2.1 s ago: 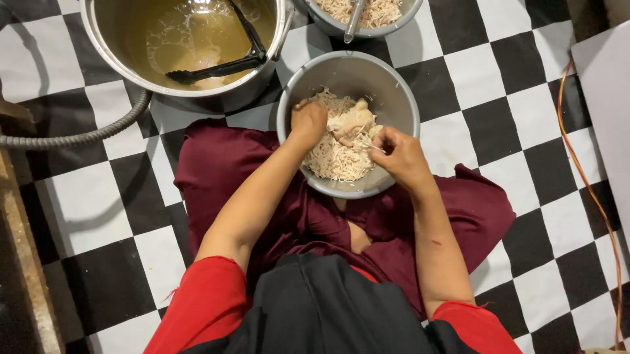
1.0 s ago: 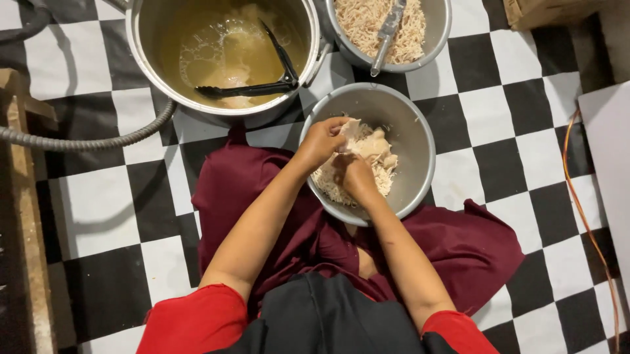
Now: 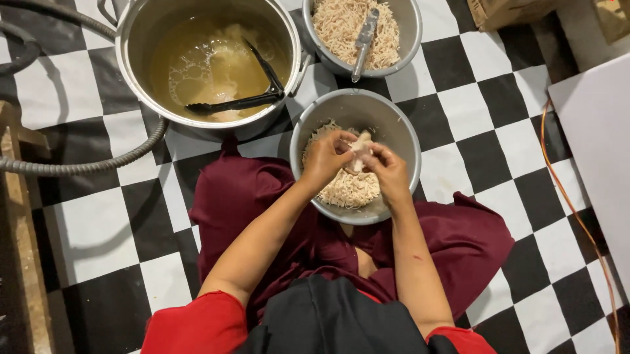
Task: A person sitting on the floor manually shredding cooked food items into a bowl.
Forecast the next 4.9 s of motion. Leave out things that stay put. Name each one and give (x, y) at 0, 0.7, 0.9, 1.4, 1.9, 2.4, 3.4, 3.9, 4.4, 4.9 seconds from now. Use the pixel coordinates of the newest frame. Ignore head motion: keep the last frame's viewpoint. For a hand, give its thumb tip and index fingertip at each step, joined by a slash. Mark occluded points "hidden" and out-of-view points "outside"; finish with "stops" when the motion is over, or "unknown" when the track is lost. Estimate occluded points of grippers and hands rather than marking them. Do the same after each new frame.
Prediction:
left hand: (356, 157)/(359, 140) (360, 158)/(360, 143) (360, 156)/(356, 131) (358, 153)/(352, 127) (359, 155)/(349, 124) (364, 156)/(354, 122) (336, 142)/(338, 131) (341, 156)/(341, 153) (361, 162)/(363, 144) (353, 151)/(350, 127)
right hand: (362, 156)/(366, 145) (368, 176)/(368, 169) (366, 162)/(372, 150) (375, 154)/(373, 149) (376, 154)/(369, 148) (367, 154)/(369, 147) (394, 157)/(400, 152) (361, 173)/(362, 170) (365, 162)/(369, 156) (379, 160)/(384, 151)

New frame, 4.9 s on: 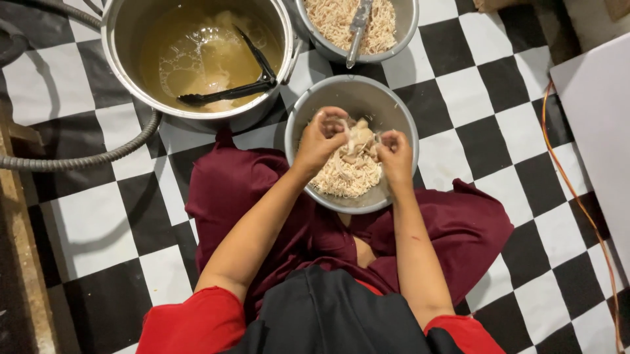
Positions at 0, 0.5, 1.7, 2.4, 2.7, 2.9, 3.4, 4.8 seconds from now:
piece of cooked chicken: (349, 137) (364, 143) (364, 143) (366, 147) (364, 151) (367, 150) (361, 149) (362, 138)
left hand: (350, 139)/(347, 114) (362, 146)/(359, 121) (359, 147)/(357, 113) (357, 144)/(359, 138) (363, 155)/(358, 151) (367, 158)/(361, 155) (356, 144)/(351, 136) (344, 162)/(343, 161)
right hand: (377, 148)/(382, 138) (370, 147)/(372, 135) (375, 147)/(374, 142) (375, 155)/(383, 136) (365, 154)/(381, 130) (366, 154)/(378, 132) (366, 151)/(370, 142) (362, 234)/(364, 229)

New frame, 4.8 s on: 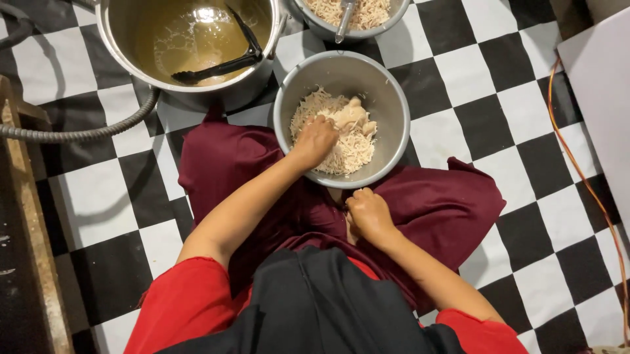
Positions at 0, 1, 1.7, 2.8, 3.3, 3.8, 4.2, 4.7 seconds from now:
piece of cooked chicken: (348, 118) (348, 118) (348, 118) (341, 119) (333, 124) (349, 126) (344, 120) (343, 119)
left hand: (334, 142)/(333, 141) (339, 138)/(335, 141) (351, 143)/(350, 138) (311, 121)/(311, 119) (326, 137)/(321, 133) (346, 131)/(344, 124) stops
right hand: (353, 213)/(354, 208) (365, 208)/(363, 200) (362, 207)/(361, 201) (365, 134)/(363, 130) (347, 145)/(350, 144) (362, 133)/(362, 119) (346, 130)/(356, 112) (346, 127)/(354, 117)

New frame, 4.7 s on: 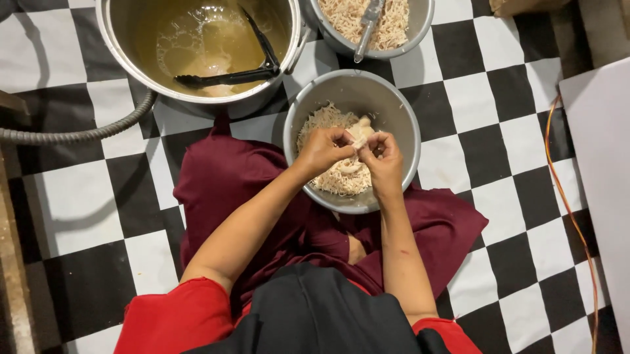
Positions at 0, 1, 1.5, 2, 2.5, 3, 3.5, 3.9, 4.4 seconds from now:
left hand: (356, 150)/(354, 142) (358, 153)/(359, 121) (355, 148)/(358, 122) (357, 150)/(356, 115) (344, 130)/(349, 122) (354, 143)/(351, 139) (362, 148)/(359, 143) (344, 157)/(344, 156) (346, 158)/(343, 160)
right hand: (359, 147)/(368, 138) (364, 149)/(368, 139) (374, 148)/(368, 140) (371, 147)/(371, 140) (364, 147)/(373, 137) (367, 147)/(372, 134) (369, 142)/(378, 122) (373, 127)/(380, 121) (375, 164)/(372, 157)

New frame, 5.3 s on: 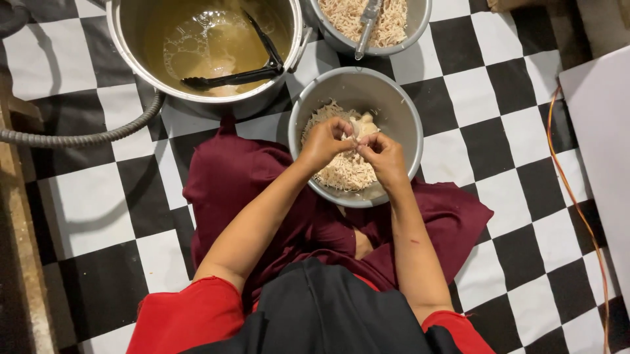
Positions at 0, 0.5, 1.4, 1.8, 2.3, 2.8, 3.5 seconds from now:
piece of cooked chicken: (355, 141) (348, 126) (365, 140) (363, 143) (360, 140) (365, 140) (368, 138)
left hand: (358, 146)/(352, 133) (350, 142)/(348, 126) (363, 147)/(362, 140) (356, 140)/(360, 134) (356, 134)/(358, 121) (365, 150)/(365, 129) (363, 141)/(357, 115)
right hand: (357, 149)/(360, 142) (393, 146)/(400, 134) (363, 143)/(376, 128) (388, 141)/(379, 140) (378, 148)/(381, 137) (372, 146)/(379, 136) (383, 151)/(380, 147)

